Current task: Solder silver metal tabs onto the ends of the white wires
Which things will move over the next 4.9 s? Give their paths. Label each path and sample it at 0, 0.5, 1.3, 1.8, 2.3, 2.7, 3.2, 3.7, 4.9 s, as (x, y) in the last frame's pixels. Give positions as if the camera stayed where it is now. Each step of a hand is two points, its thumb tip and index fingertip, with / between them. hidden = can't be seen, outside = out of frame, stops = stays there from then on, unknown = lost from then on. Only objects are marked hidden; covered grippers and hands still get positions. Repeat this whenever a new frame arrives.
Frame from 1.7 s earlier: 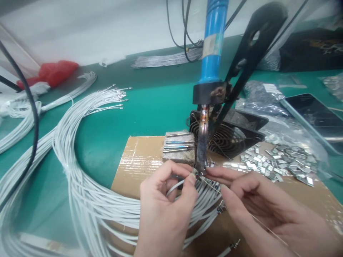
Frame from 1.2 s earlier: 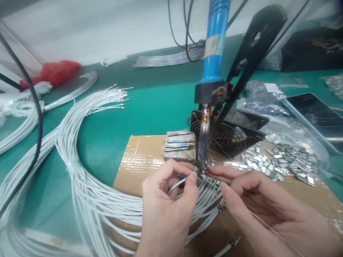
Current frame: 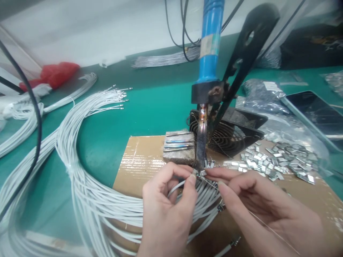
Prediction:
right hand: (217, 184)/(225, 203) (218, 181)/(227, 204) (216, 184)/(225, 203) (216, 189)/(224, 202) (217, 186)/(221, 196) (216, 189)/(222, 199) stops

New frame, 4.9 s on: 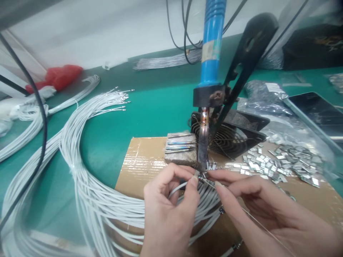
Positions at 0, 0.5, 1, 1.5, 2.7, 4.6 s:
white wire: (176, 188) (177, 188) (176, 189) (176, 189) (176, 190) outside
left hand: (196, 177)/(199, 185) (200, 179)/(201, 187) (196, 178)/(198, 186) (198, 180)/(201, 187) (199, 179)/(202, 187) (224, 250)/outside
right hand: (217, 191)/(224, 204) (217, 191)/(222, 201) (217, 191)/(222, 202) (217, 189)/(221, 198) (215, 187)/(220, 200) (260, 245)/outside

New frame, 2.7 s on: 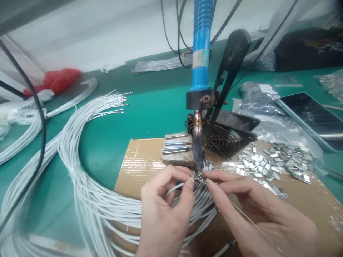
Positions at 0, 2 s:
white wire: (173, 189) outside
left hand: (194, 179)/(197, 186) (218, 245)/outside
right hand: (210, 186)/(215, 198) (253, 240)/(253, 255)

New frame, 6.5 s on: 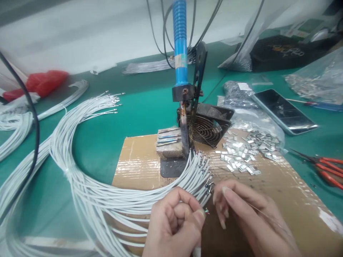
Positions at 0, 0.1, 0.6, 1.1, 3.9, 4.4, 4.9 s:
thin solder wire: (260, 212) (248, 219) (298, 192) (287, 196) hidden hidden (246, 211)
silver metal tab: hidden hidden hidden (236, 164) hidden hidden (203, 187)
right hand: (218, 192)/(216, 209) (209, 195)/(219, 223) (246, 168)/(247, 173) (236, 166)/(238, 169) unknown

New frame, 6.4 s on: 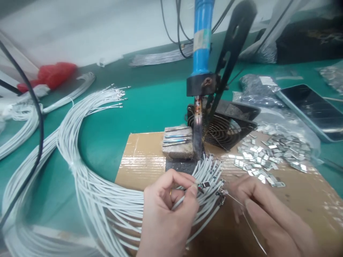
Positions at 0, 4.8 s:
thin solder wire: (248, 221) (243, 201)
white wire: (178, 203) (177, 183)
silver metal tab: (205, 185) (198, 164)
left hand: (201, 187)/(196, 196) (194, 170)/(192, 175)
right hand: (238, 191)/(238, 208) (216, 176)/(221, 191)

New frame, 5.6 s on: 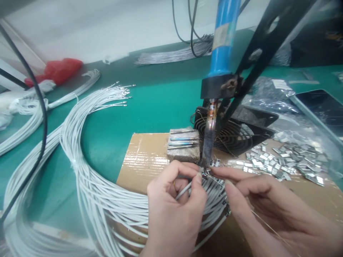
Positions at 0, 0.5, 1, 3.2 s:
left hand: (198, 179)/(199, 185) (201, 180)/(202, 183) (206, 178)/(201, 182) (206, 177)/(202, 179)
right hand: (226, 187)/(230, 201) (224, 189)/(230, 198) (227, 183)/(227, 188) unknown

